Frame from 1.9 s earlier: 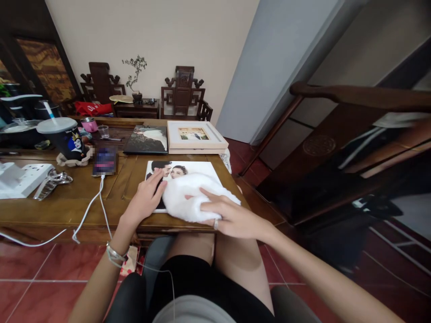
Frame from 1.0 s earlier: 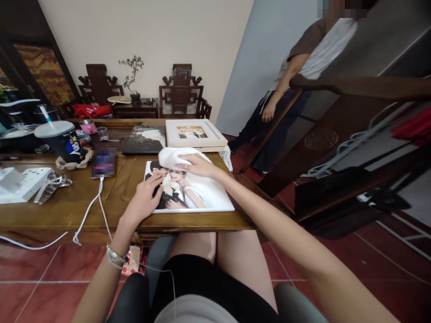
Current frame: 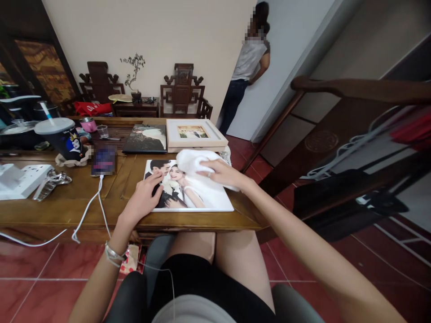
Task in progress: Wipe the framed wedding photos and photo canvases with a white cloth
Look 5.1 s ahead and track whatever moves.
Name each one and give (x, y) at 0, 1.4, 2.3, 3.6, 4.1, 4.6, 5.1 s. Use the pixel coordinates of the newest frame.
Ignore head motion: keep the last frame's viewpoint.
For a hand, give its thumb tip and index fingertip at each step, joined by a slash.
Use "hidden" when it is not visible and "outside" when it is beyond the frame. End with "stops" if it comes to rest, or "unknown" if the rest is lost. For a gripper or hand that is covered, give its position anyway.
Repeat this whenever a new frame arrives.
white cloth: (199, 167) (205, 189) (193, 167) (203, 193) (178, 179) (208, 179) (163, 159)
left hand: (164, 185)/(167, 177) (163, 185)/(168, 178) (163, 186)/(168, 178) (163, 185)/(169, 177) (159, 177)/(163, 164) (167, 185)/(169, 175) (168, 187)/(170, 177)
right hand: (199, 173)/(202, 176) (214, 211)/(204, 217) (197, 180)/(191, 182) (218, 212)/(216, 220) (180, 199)/(167, 200) (207, 190)/(215, 198) (158, 168)/(157, 171)

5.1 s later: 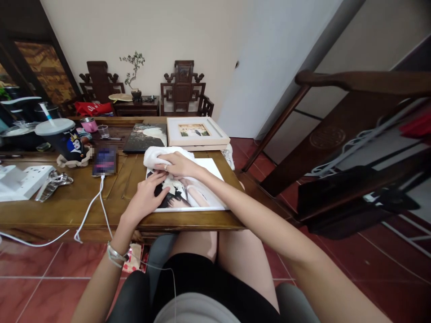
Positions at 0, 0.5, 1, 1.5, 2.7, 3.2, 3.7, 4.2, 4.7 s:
white cloth: (164, 158) (209, 163) (211, 184) (207, 169) (211, 194) (195, 159) (206, 194) (188, 162) (198, 199)
right hand: (159, 167)/(158, 170) (208, 173)/(213, 179) (216, 200)/(219, 206) (209, 183)/(214, 188) (227, 218)/(222, 225) (195, 172)/(192, 173) (223, 220)/(211, 224) (189, 174)/(187, 177) (210, 218)/(195, 221)

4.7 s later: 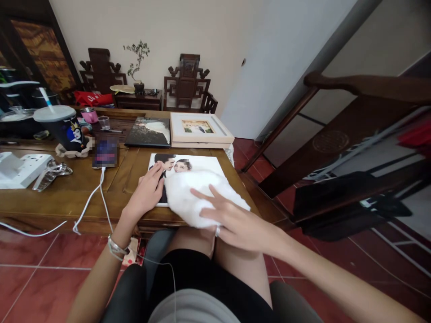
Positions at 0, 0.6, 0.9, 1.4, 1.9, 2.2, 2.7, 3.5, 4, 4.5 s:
white cloth: (201, 196) (190, 155) (182, 183) (206, 163) (169, 153) (206, 155) (210, 190) (211, 198) (196, 153) (207, 199)
left hand: (164, 179)/(168, 166) (165, 176)/(166, 161) (162, 172)/(161, 155) (168, 180)/(170, 168) (168, 180)/(169, 168) (167, 181)/(169, 168) stops
right hand: (212, 215)/(197, 218) (187, 168)/(177, 167) (192, 204)/(176, 207) (203, 174)/(203, 179) (165, 160)/(164, 163) (203, 160)/(206, 166) (219, 213)/(222, 221) (226, 224)/(223, 233) (193, 163)/(195, 167) (224, 227)/(215, 235)

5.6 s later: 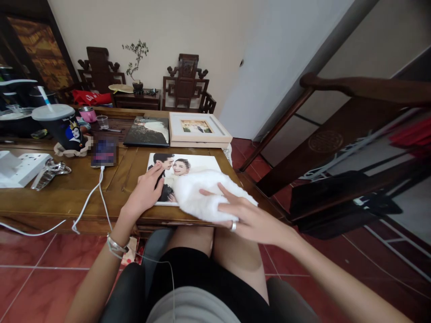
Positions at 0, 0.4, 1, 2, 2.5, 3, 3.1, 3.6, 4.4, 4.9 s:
white cloth: (209, 195) (197, 153) (202, 190) (203, 157) (205, 182) (200, 158) (204, 167) (198, 167) (199, 187) (190, 157)
right hand: (218, 217)/(219, 225) (189, 165)/(185, 165) (212, 210)/(217, 216) (200, 164)/(200, 169) (209, 200)/(216, 206) (201, 173)/(202, 178) (207, 184)/(205, 190) (201, 181)/(203, 187) (207, 206)/(207, 213) (189, 172)/(183, 174)

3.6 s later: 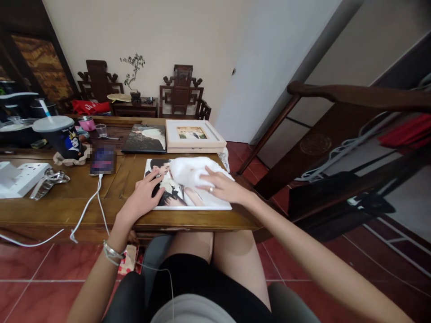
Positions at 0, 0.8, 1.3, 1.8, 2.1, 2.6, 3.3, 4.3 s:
white cloth: (194, 172) (196, 192) (187, 163) (191, 184) (186, 161) (195, 198) (156, 159) (204, 184)
left hand: (165, 187)/(166, 177) (162, 185)/(162, 172) (162, 184)/(162, 171) (162, 185)/(163, 171) (162, 181)/(159, 165) (162, 180)/(162, 168) (163, 185)/(164, 173) (163, 185)/(165, 172)
right hand: (198, 186)/(200, 192) (204, 210)/(205, 218) (186, 178)/(180, 180) (196, 200)/(194, 206) (180, 173)/(171, 171) (209, 220)/(206, 228) (148, 166)/(149, 170) (208, 198)/(212, 204)

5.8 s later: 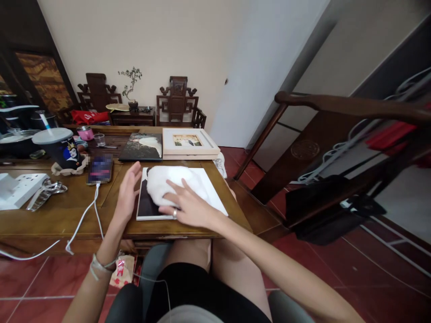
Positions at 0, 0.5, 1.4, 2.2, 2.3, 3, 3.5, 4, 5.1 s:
white cloth: (172, 185) (219, 163) hidden (202, 191) (201, 190) (196, 172) (202, 191) (194, 172) (207, 198)
white wedding photo canvas with gold stand: (181, 193) (186, 162) (183, 189) (177, 191) stops
left hand: (134, 172)/(140, 162) (131, 173)/(125, 151) (149, 180)/(149, 183) (150, 192)/(146, 186) (150, 192)/(148, 186) (152, 192)/(153, 185) (152, 192)/(154, 185) (152, 192)/(153, 185) (151, 191)/(152, 180)
right hand: (163, 210)/(160, 203) (201, 185)/(207, 194) unknown

